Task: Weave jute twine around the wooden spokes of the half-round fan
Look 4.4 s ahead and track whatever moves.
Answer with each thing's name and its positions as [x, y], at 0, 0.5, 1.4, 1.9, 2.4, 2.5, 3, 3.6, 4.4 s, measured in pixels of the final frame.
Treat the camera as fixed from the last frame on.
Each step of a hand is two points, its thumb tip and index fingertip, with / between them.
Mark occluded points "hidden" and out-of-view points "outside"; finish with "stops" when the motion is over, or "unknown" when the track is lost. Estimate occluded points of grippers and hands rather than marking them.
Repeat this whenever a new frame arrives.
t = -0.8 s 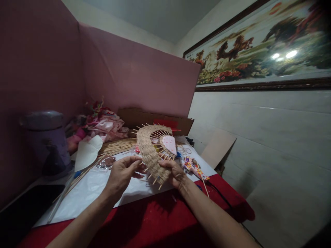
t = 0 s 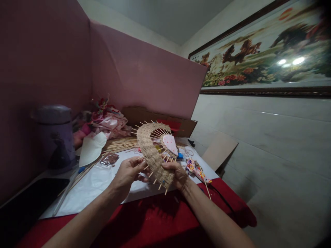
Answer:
half-round jute fan with wooden spokes: [156, 152] [154, 155] [150, 147] [151, 146] [151, 147] [151, 147] [150, 148] stops
left hand: [152, 161]/[151, 167] [148, 166]/[146, 167] [146, 160]/[145, 165] [149, 166]/[144, 166] [148, 166]/[146, 168] [147, 166]/[144, 169] [145, 167]/[143, 169] [146, 167]/[144, 168] [147, 168]/[144, 171]
right hand: [163, 166]/[159, 156] [160, 162]/[156, 159] [145, 164]/[145, 168] [146, 163]/[145, 167] [146, 165]/[145, 168] [146, 166]/[145, 168] [152, 163]/[149, 163] [152, 163]/[148, 163] [148, 165]/[146, 167]

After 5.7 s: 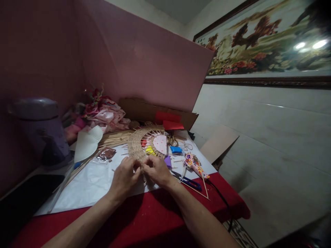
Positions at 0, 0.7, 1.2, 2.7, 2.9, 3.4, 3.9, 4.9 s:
dark blue scissors: [188, 182] [188, 182] [188, 182] [183, 178] [184, 177] [181, 174] [155, 176] [144, 169]
right hand: [145, 166]/[144, 168] [144, 163]/[147, 168] [145, 164]/[147, 167] [193, 177]/[189, 177] [192, 181]/[187, 176] [189, 182]/[181, 175] [156, 181]/[157, 176] [142, 170]/[145, 169]

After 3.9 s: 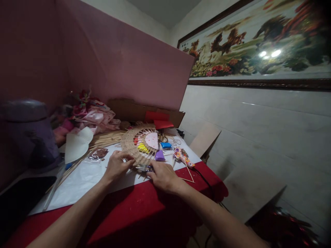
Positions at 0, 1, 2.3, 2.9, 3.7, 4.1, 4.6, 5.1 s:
dark blue scissors: [147, 169] [137, 163] [164, 145] [161, 141] [166, 152] stops
left hand: [134, 159]/[134, 162] [132, 158]/[131, 160] [123, 149]/[124, 151] [118, 151]/[120, 148] [124, 152]/[125, 151] [143, 158]/[144, 160] stops
right hand: [148, 173]/[149, 169] [135, 165]/[137, 164] [164, 147]/[166, 147] [163, 143]/[161, 143] [145, 162]/[144, 158] [143, 161]/[141, 156] [144, 159]/[142, 155] [146, 159]/[143, 154]

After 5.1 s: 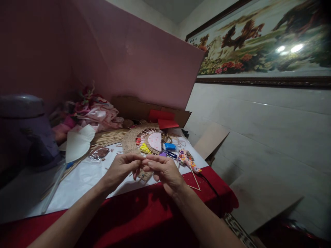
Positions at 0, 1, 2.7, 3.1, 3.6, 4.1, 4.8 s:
half-round jute fan with wooden spokes: [141, 146] [141, 146] [141, 149] [143, 150] [143, 148] [147, 145] [148, 142]
left hand: [145, 161]/[148, 162] [153, 148]/[150, 149] unknown
right hand: [148, 162]/[146, 157] [155, 148]/[151, 143] [150, 161]/[149, 163] [151, 162]/[148, 164] [140, 194]/[138, 165] [152, 164]/[147, 161] [161, 160]/[154, 155]

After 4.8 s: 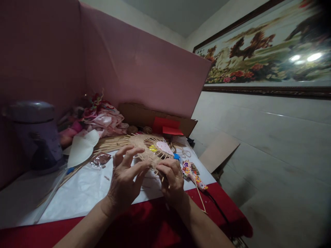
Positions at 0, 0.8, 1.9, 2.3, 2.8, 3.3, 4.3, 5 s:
left hand: [145, 166]/[151, 165] [144, 165]/[149, 166] [145, 170]/[154, 165] [154, 169]/[154, 171] [153, 168]/[153, 172] [152, 167]/[152, 175] [152, 167]/[151, 175] [145, 167]/[144, 179]

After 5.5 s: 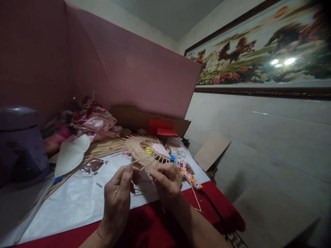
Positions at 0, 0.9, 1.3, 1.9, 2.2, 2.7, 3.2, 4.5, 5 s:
half-round jute fan with wooden spokes: [147, 154] [145, 139] [146, 136] [149, 137] [149, 137] [139, 127] [153, 143] [141, 152] [145, 151]
floral-patterned glue gun: [188, 175] [188, 175] [188, 175] hidden hidden hidden hidden [184, 169] [186, 166]
left hand: [131, 168]/[139, 172] [147, 141]/[153, 137] [151, 128]/[156, 128] [156, 131]/[160, 136] [155, 127]/[158, 131] [148, 116]/[148, 117] [152, 142]/[156, 145] [141, 160]/[150, 159] [142, 161]/[152, 162]
right hand: [155, 173]/[149, 171] [159, 141]/[156, 139] [159, 136]/[158, 134] [163, 136]/[164, 134] [163, 131]/[163, 129] [154, 118]/[153, 116] [160, 146]/[159, 141] [184, 174]/[187, 168] [187, 172]/[187, 165]

